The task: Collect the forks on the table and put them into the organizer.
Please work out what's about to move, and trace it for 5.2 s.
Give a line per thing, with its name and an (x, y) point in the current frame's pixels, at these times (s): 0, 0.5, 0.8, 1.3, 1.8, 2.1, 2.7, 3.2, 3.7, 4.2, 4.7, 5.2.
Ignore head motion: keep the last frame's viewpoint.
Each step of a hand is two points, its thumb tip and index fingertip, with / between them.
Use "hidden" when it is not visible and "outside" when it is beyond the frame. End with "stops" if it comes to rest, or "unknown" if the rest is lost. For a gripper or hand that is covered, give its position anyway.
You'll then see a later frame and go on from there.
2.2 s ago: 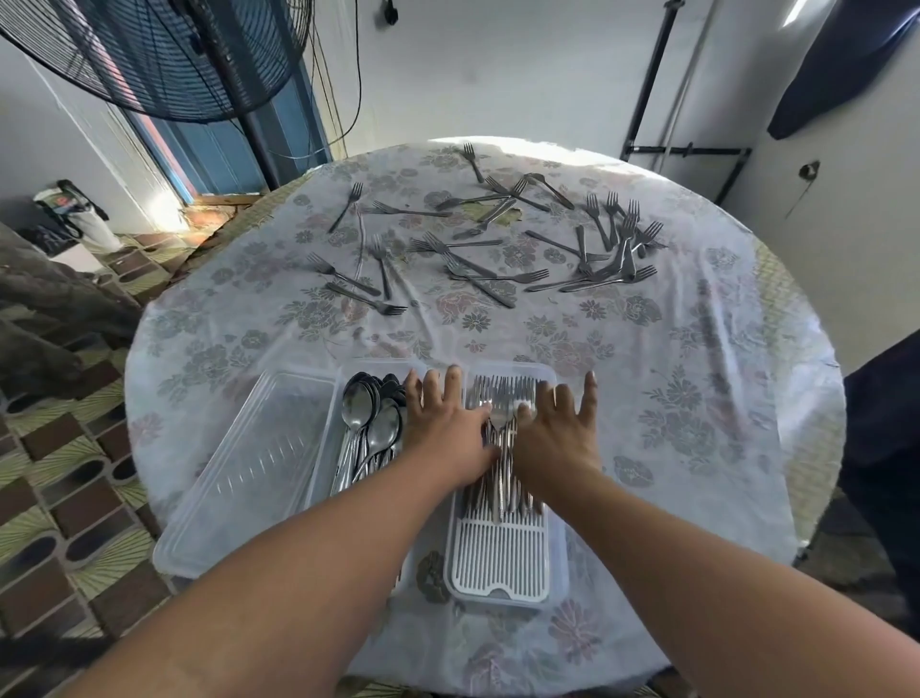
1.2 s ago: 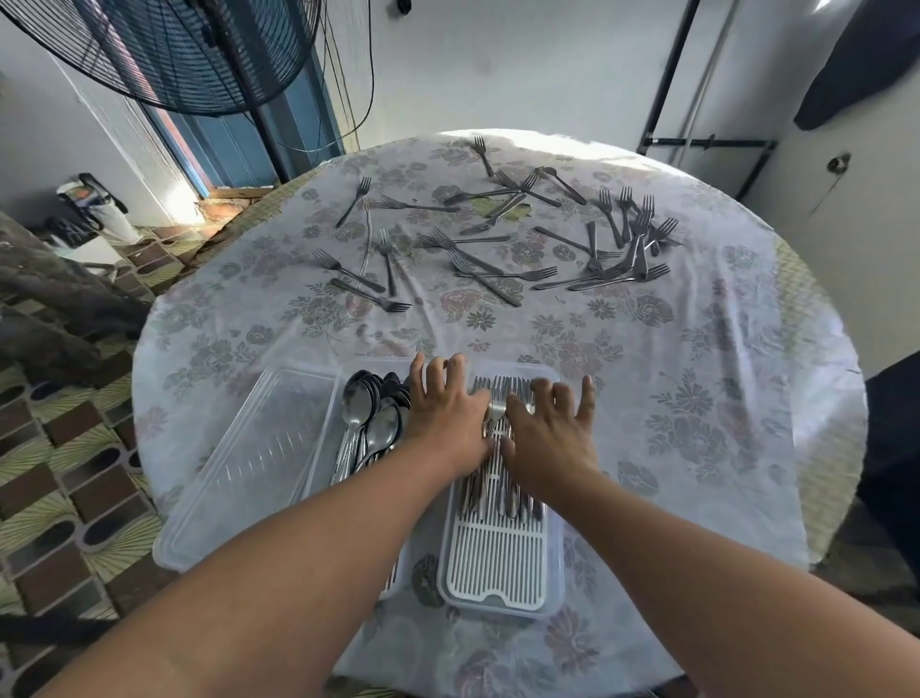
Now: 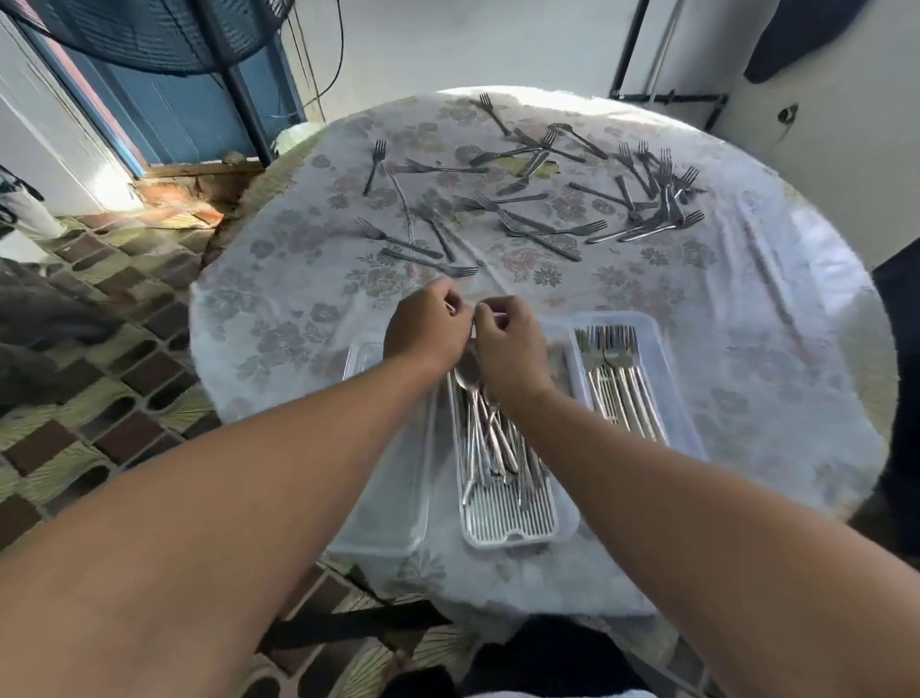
silver fork: (428, 262) (428, 262) (428, 262) (428, 262) (431, 269) (429, 272) (410, 273) (395, 274) (437, 256) (444, 245) (432, 237) (468, 205)
silver fork: (398, 242) (398, 242) (398, 242) (398, 242) (398, 240) (389, 249) (384, 238) (391, 258) (383, 253) (377, 242) (378, 213) (380, 186)
silver fork: (436, 232) (436, 232) (436, 232) (436, 232) (436, 232) (436, 232) (436, 232) (436, 232) (436, 232) (432, 231) (422, 223) (449, 204)
silver fork: (374, 168) (374, 168) (374, 168) (374, 168) (374, 168) (374, 168) (374, 168) (374, 168) (374, 168) (374, 168) (373, 168) (389, 181)
left hand: (463, 301)/(460, 310) (395, 276)/(391, 287) (350, 263)/(346, 273) (340, 241)/(350, 239) (384, 244)/(403, 232) (386, 244)/(389, 245) (386, 243)/(385, 239) (387, 243)/(376, 229) (382, 243)/(374, 221) (362, 232)/(364, 234) (377, 164)/(363, 179) (369, 193)/(366, 190)
right hand: (481, 304)/(477, 307) (429, 280)/(430, 281) (412, 268)/(414, 268) (375, 258)/(397, 254) (391, 256)/(400, 268) (402, 267)/(416, 271) (375, 266)/(380, 273) (387, 267)/(392, 265) (427, 258)/(425, 255) (428, 248)/(441, 246) (424, 244)/(424, 239) (442, 204)/(469, 190)

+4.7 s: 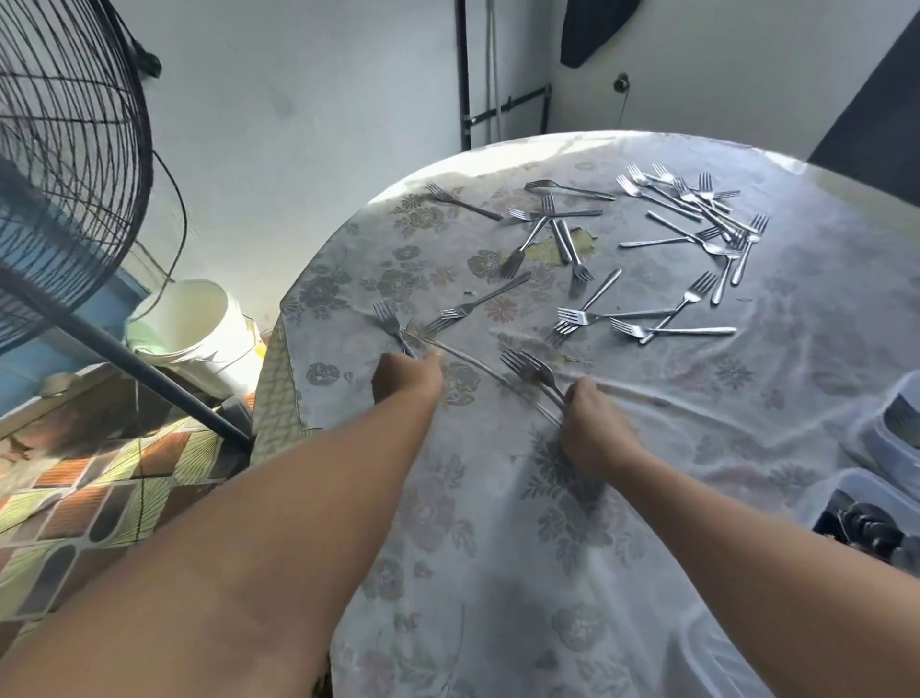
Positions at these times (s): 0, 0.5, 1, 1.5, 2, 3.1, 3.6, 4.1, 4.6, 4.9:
silver fork: (561, 397) (572, 334) (534, 374) (540, 367) (553, 368) (816, 528) outside outside hidden hidden
silver fork: (453, 399) (423, 362) (442, 369) (445, 376) (450, 392) (722, 509) (859, 486) outside (908, 464) (917, 453)
silver fork: (543, 389) (552, 345) (526, 381) (524, 385) (546, 370) (811, 469) outside (903, 427) hidden hidden
silver fork: (404, 345) (422, 346) (445, 360) (449, 362) (451, 382) (727, 486) (856, 473) (919, 466) (907, 466) (917, 468)
silver fork: (588, 302) (588, 302) (570, 319) hidden hidden hidden hidden hidden hidden hidden
left hand: (436, 346)/(414, 370) (429, 383)/(414, 377) (443, 376)/(436, 380) (452, 402)/(454, 400) (448, 393)/(461, 392) (798, 497)/(802, 509) outside outside outside outside
right hand: (584, 420)/(573, 411) (562, 355)/(576, 319) (524, 386)/(533, 392) (561, 390)/(549, 375) (540, 355)/(550, 369) (814, 482)/(822, 511) outside outside outside outside

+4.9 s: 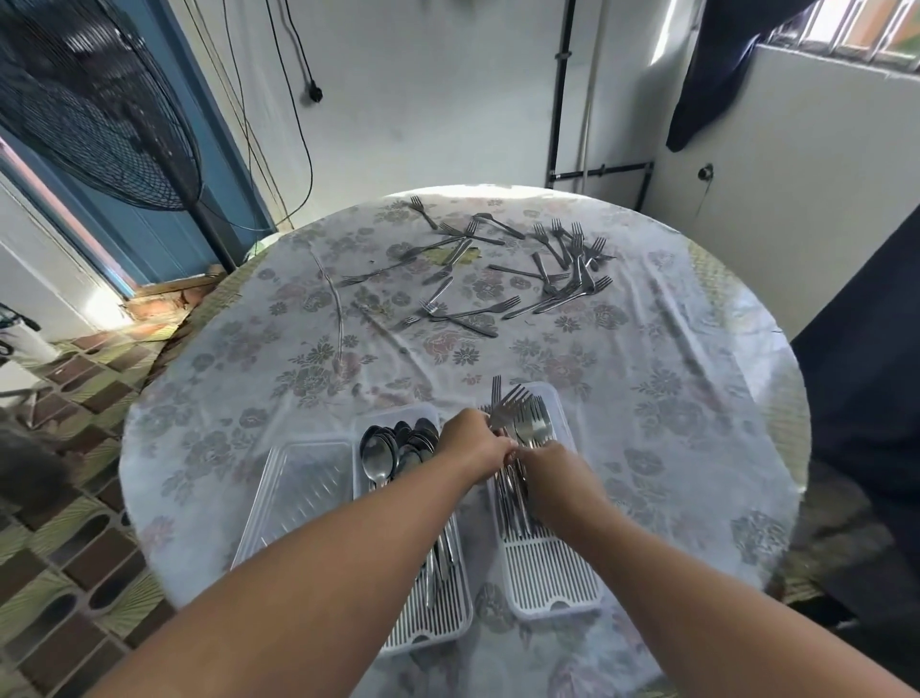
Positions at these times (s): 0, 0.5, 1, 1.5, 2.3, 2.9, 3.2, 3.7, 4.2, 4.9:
silver fork: (502, 443) (513, 459) (518, 471) (517, 479) hidden hidden hidden hidden hidden hidden
left hand: (513, 442)/(501, 444) (519, 426)/(515, 431) (510, 425)/(520, 435) (511, 398)/(506, 414) (506, 445)/(493, 428) (506, 452)/(504, 425) (510, 450)/(500, 428) (507, 396)/(504, 392) (531, 379)/(529, 384) (574, 319)/(566, 321)
right hand: (548, 478)/(521, 464) (530, 428)/(506, 428) (516, 433)/(503, 424) (546, 435)/(534, 430) (521, 473)/(526, 434) (507, 455)/(510, 417) (510, 449)/(508, 406) (545, 420)/(543, 394) (554, 397)/(549, 391) (606, 320)/(603, 317)

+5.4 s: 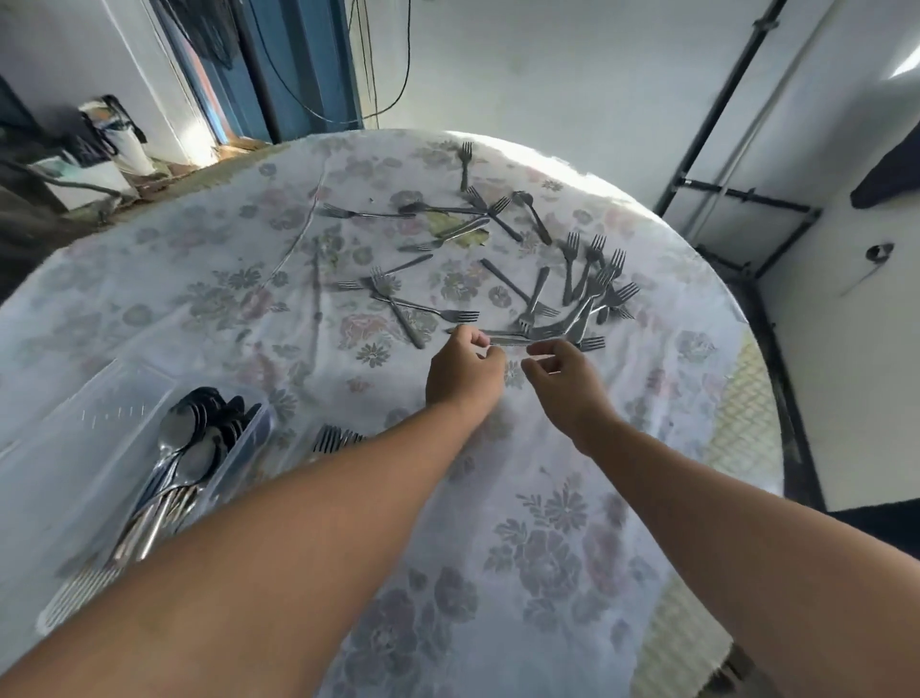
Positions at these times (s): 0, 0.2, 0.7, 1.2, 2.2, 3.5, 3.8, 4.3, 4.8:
silver fork: (546, 347) (546, 347) hidden hidden hidden (536, 387) (485, 360) (495, 359) (504, 358)
bunch of silver forks: (589, 311) (589, 311) (593, 306) (597, 318) (589, 317) (588, 323) (574, 323) (581, 313) (569, 321)
left hand: (492, 346)/(489, 345) (505, 336)/(506, 339) (531, 321)/(505, 330) (499, 300)/(498, 301) (535, 348)/(531, 337) (564, 391)/(538, 377) (493, 363)/(489, 369) (501, 342)/(499, 335) (493, 337)/(496, 336)
right hand: (527, 358)/(529, 352) (545, 355)/(538, 343) (588, 338)/(571, 310) (564, 333)/(557, 324) (583, 341)/(579, 315) (570, 339)/(582, 346) (571, 337)/(587, 347) (588, 322)/(589, 330) (576, 338)/(583, 346)

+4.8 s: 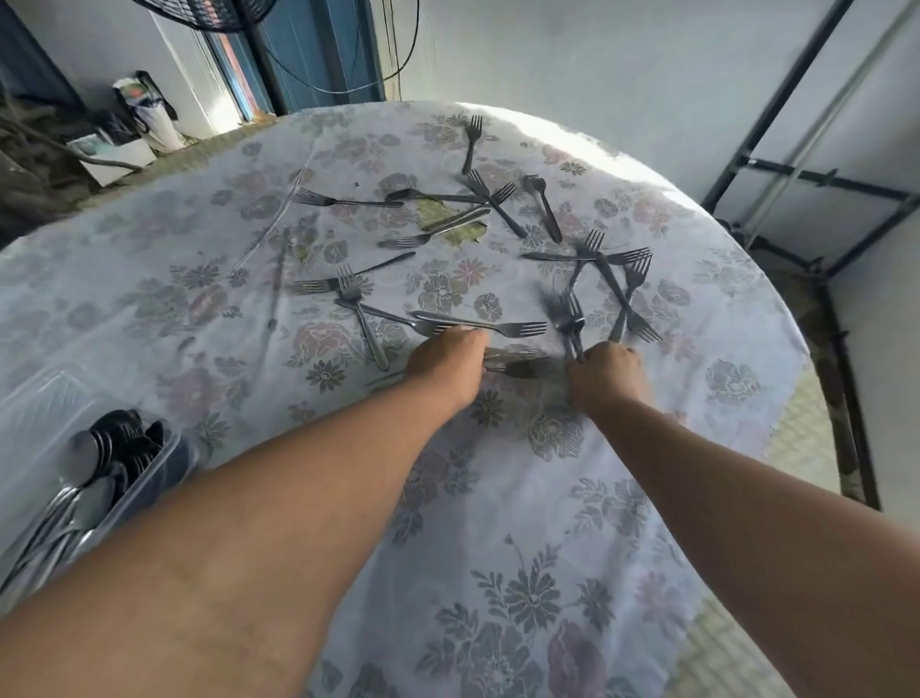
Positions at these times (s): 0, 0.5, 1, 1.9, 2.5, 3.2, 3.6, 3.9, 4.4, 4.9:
silver fork: (489, 367) (493, 383) (392, 404) (109, 556) hidden hidden hidden hidden hidden hidden
silver fork: (481, 388) (493, 387) (419, 378) (195, 511) hidden hidden hidden hidden hidden hidden
bunch of silver forks: (574, 340) (558, 358) (513, 392) (283, 510) (216, 608) hidden hidden hidden hidden hidden
left hand: (471, 360)/(475, 358) (491, 392)/(481, 381) (422, 367)/(424, 367) (209, 516)/(221, 515) (181, 545)/(194, 539) (233, 530)/(247, 495) (175, 632)/(230, 568) (186, 598)/(228, 536) (197, 612)/(246, 536) (220, 635)/(273, 547)
right hand: (576, 364)/(586, 373) (581, 402)/(592, 375) (509, 421)/(502, 419) (287, 548)/(257, 566) (198, 657)/(181, 664) (229, 605)/(258, 559) (223, 594)/(251, 523) (223, 612)/(272, 577) (247, 586)/(278, 500) (251, 578)/(300, 527)

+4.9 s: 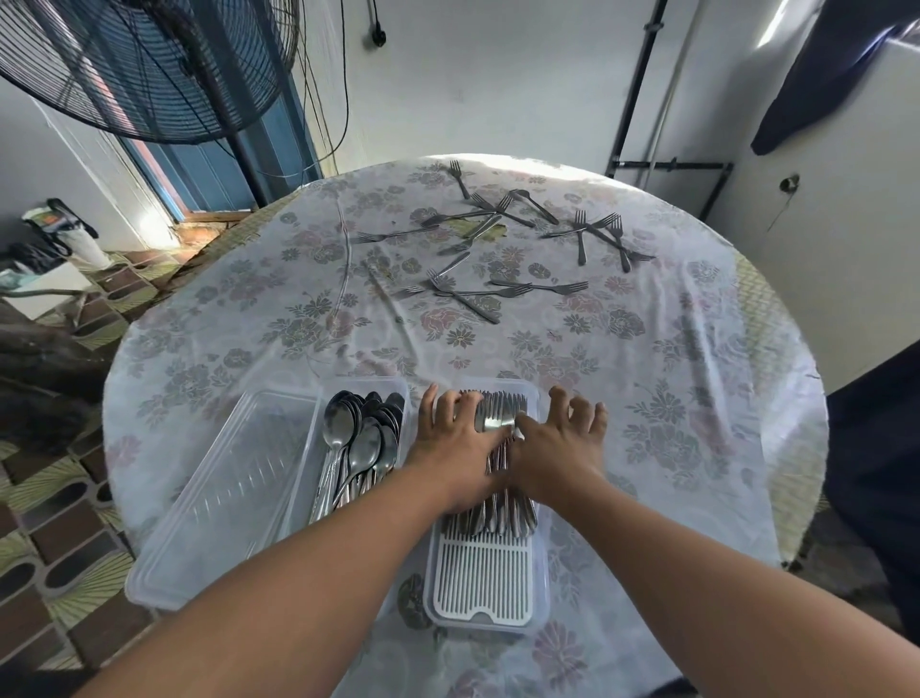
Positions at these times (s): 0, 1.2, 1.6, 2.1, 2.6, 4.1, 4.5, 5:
silver fork: (466, 302) (466, 302) (466, 302) (466, 302) (482, 319) (490, 315) (508, 317) (560, 260)
silver fork: (487, 292) (487, 292) (487, 292) (487, 292) (485, 309) (501, 330) (516, 326) (562, 258)
silver fork: (539, 286) (539, 286) (539, 286) (539, 286) (546, 323) (565, 299) (576, 287) (629, 239)
left hand: (521, 468)/(513, 421) (583, 319)/(577, 322) (562, 320)/(553, 320) (525, 318)/(502, 306) (490, 328)/(484, 322) (489, 317)/(497, 310) (518, 318)/(514, 317) (572, 259)/(571, 263)
right hand: (516, 438)/(518, 412) (612, 332)/(602, 330) (590, 313)/(582, 312) (552, 295)/(543, 284) (545, 292)/(547, 295) (573, 296)/(581, 299) (583, 280)/(587, 288) (623, 242)/(629, 245)

